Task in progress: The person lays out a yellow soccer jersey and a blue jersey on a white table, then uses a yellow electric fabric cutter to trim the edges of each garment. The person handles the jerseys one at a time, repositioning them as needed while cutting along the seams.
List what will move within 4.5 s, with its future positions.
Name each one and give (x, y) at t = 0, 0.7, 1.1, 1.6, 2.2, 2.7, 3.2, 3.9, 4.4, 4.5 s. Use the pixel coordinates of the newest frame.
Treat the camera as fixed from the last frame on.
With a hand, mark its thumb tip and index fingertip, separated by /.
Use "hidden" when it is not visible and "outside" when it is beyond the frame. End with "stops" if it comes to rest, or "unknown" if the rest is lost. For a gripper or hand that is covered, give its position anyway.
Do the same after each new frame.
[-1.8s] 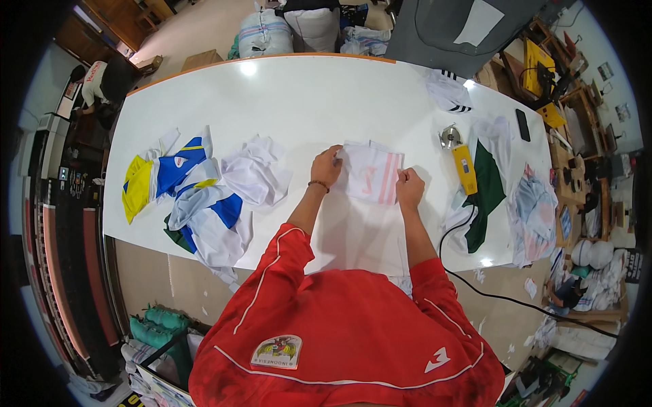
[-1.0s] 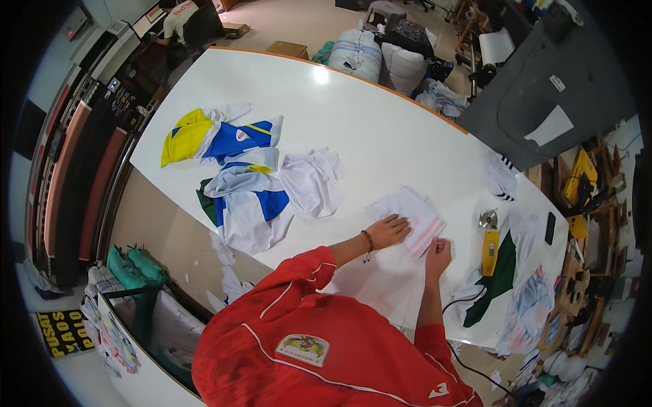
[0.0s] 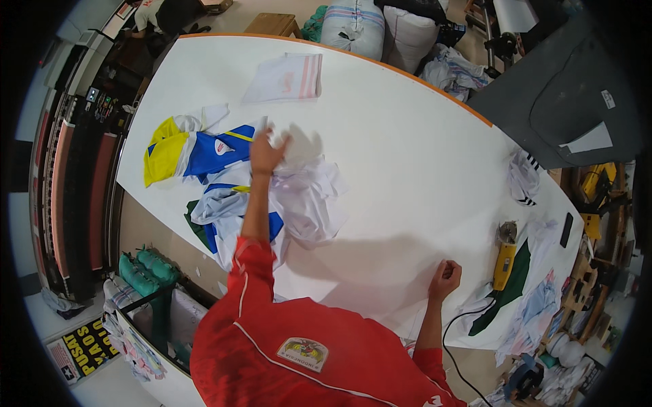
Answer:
crumpled white fabric scrap: (309, 199) (396, 298) hidden hidden hidden hidden hidden hidden hidden hidden
blue, white and green fabric bundle: (224, 214) (224, 214) (239, 220) (315, 270) (340, 269) (316, 249) (517, 283) (538, 309) stops
yellow soccer jersey fabric: (165, 152) (165, 152) (165, 152) (165, 152) (165, 152) (165, 152) (176, 172) outside (355, 295) (345, 282)
blue jersey fabric: (219, 152) (219, 152) (219, 152) (219, 152) (219, 152) (215, 147) (225, 172) (404, 303) (604, 155) (610, 143)
left hand: (290, 137)/(270, 128) (314, 233)/(298, 219) (262, 225)/(260, 217) (361, 285)/(361, 268) (361, 245)/(360, 242) (248, 154)/(227, 136) (237, 173)/(234, 162) (385, 312)/(412, 308) (82, 122)/(78, 61) unknown
right hand: (444, 262)/(447, 263) (391, 300)/(394, 282) (408, 328)/(416, 313) (391, 298)/(400, 278) (375, 291)/(390, 265) (322, 267)/(312, 248) (527, 291)/(539, 288) (413, 319)/(437, 294) unknown

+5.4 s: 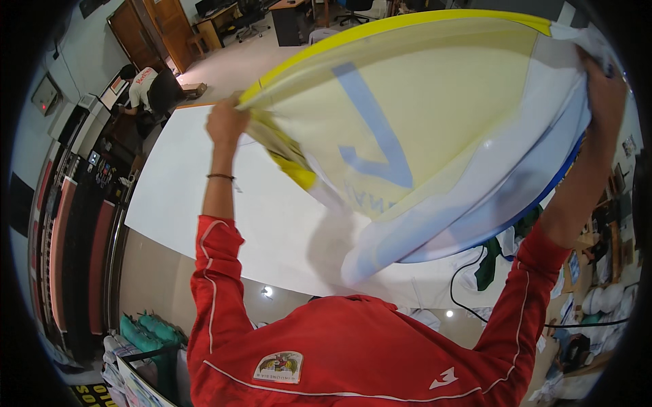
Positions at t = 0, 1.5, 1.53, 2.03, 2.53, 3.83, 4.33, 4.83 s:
yellow soccer jersey fabric: (402, 122) (311, 194) (307, 197) (307, 197) (307, 197) (304, 214) (300, 216) (295, 215)
blue jersey fabric: (514, 193) (425, 191) (419, 186) stops
yellow electric fabric cutter: (473, 208) (473, 208) (473, 208) (474, 202) (477, 207) (404, 299) (400, 286) (394, 257)
left hand: (245, 110)/(239, 101) (242, 244)/(235, 237) (256, 246)/(249, 239) (286, 264)/(278, 255) (280, 242)/(263, 221) (325, 276)/(308, 253) stops
right hand: (577, 46)/(581, 37) (433, 255)/(439, 246) (440, 251)/(448, 243) (474, 209)/(485, 205) (474, 214)/(483, 218) (399, 326)/(418, 311) (400, 311)/(417, 298) (400, 283)/(414, 271)

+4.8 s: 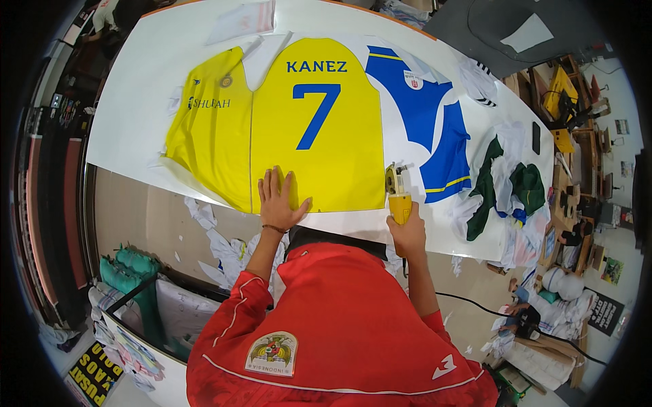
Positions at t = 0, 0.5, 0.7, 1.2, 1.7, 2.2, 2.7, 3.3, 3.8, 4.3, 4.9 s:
yellow soccer jersey fabric: (278, 132) (272, 127) (273, 126) (272, 122) (271, 118) (270, 117) (269, 117) (265, 110) (266, 103) (266, 99) (267, 106)
yellow electric fabric cutter: (398, 196) (399, 146) (399, 129) (398, 107) (406, 102) (402, 100) (392, 91) (379, 64) (369, 49) (348, 36) (423, 75)
right hand: (391, 218)/(407, 206) (392, 165)/(409, 155) (391, 147)/(409, 138) (392, 123)/(408, 113) (409, 122)/(416, 103) (404, 118)/(411, 99) (393, 109)/(403, 95) (382, 82)/(392, 66) (376, 65)/(381, 49) (357, 50)/(360, 36) (418, 92)/(430, 79)

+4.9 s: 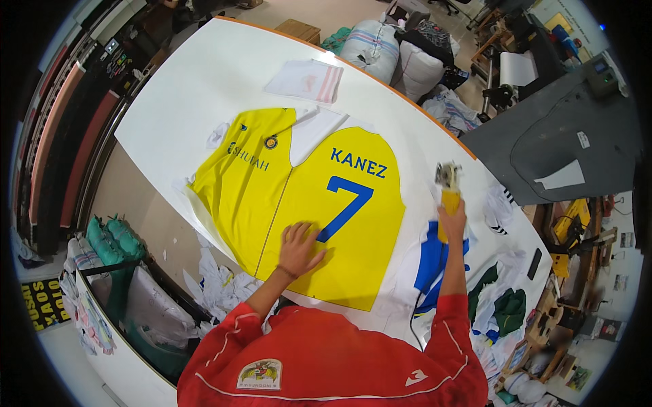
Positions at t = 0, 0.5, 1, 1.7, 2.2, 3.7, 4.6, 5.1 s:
yellow soccer jersey fabric: (301, 209) (315, 218) (311, 242) (334, 231) (390, 209) (335, 192) (333, 213) (335, 215)
yellow electric fabric cutter: (450, 194) (458, 292) (436, 282) (453, 274) (460, 280) (424, 280) (401, 325) (386, 339)
left hand: (326, 252)/(320, 231) (375, 292)/(391, 266) (321, 176)/(305, 165) (404, 121)/(411, 127) (386, 163)/(379, 135) (296, 209)/(289, 176) (277, 288)/(265, 249) (298, 308)/(301, 280)
right hand: (440, 208)/(455, 197) (446, 299)/(458, 293) (427, 293)/(435, 285) (444, 285)/(451, 280) (452, 286)/(457, 282) (412, 289)/(418, 285) (387, 334)/(400, 331) (372, 349)/(390, 346)

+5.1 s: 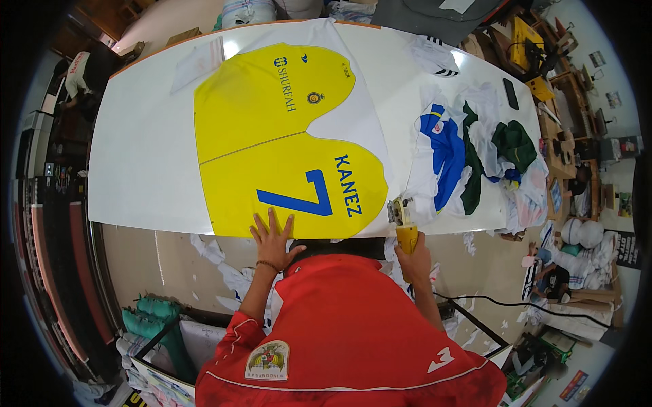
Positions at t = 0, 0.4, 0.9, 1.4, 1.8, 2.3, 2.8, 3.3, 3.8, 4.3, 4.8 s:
yellow electric fabric cutter: (404, 229) (406, 212) (407, 200) (402, 187) (406, 176) (405, 169) (387, 148) (360, 135) (341, 131) (334, 123) (320, 120)
left hand: (303, 246)/(289, 218) (287, 236)/(280, 228) (282, 232)/(276, 226) (282, 229)/(275, 225) (276, 230)/(270, 227) (257, 250)/(254, 253) (272, 284)/(269, 287) (289, 293)/(289, 296) (296, 295)/(297, 298) (296, 293)/(298, 296) (302, 294)/(304, 297)
right hand: (397, 246)/(414, 235) (401, 232)/(416, 220) (404, 220)/(417, 206) (398, 205)/(413, 192) (405, 196)/(417, 178) (407, 188)/(415, 167) (397, 164)/(396, 139) (376, 147)/(368, 124) (355, 145)/(348, 121) (349, 134)/(340, 112) (336, 127)/(323, 106)

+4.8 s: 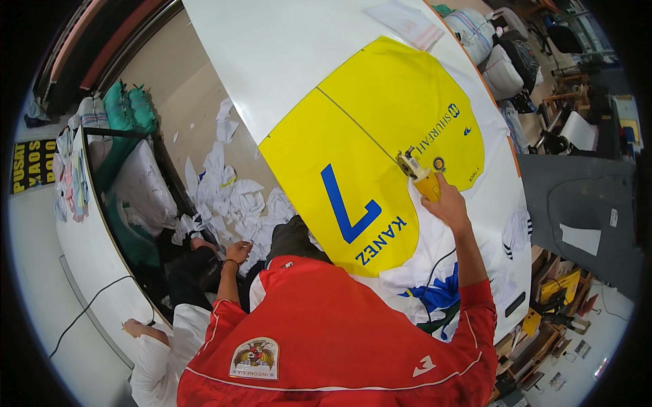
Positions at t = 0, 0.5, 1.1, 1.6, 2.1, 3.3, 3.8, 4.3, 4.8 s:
yellow soccer jersey fabric: (373, 151) (373, 151) (373, 151) (373, 151) (373, 151) (374, 169) stops
yellow KANEZ 7 jersey panel: hidden hidden hidden hidden (338, 183) (260, 33) stops
yellow electric fabric cutter: (423, 180) (406, 156) (381, 124) (346, 92) (403, 134) (433, 273) (391, 273) stops
left hand: (251, 244)/(249, 245) (252, 253)/(251, 254) (253, 258)/(253, 260) (275, 196)/(270, 189) (303, 155)/(298, 149) (320, 208)/(321, 188) (322, 110)/(312, 110) (322, 97)/(324, 100) (336, 123)/(339, 119)
right hand: (425, 199)/(435, 174) (412, 177)/(422, 149) (387, 146)/(397, 118) (354, 112)/(364, 85) (396, 155)/(412, 138) (421, 273)/(424, 275) (374, 280)/(388, 282) stops

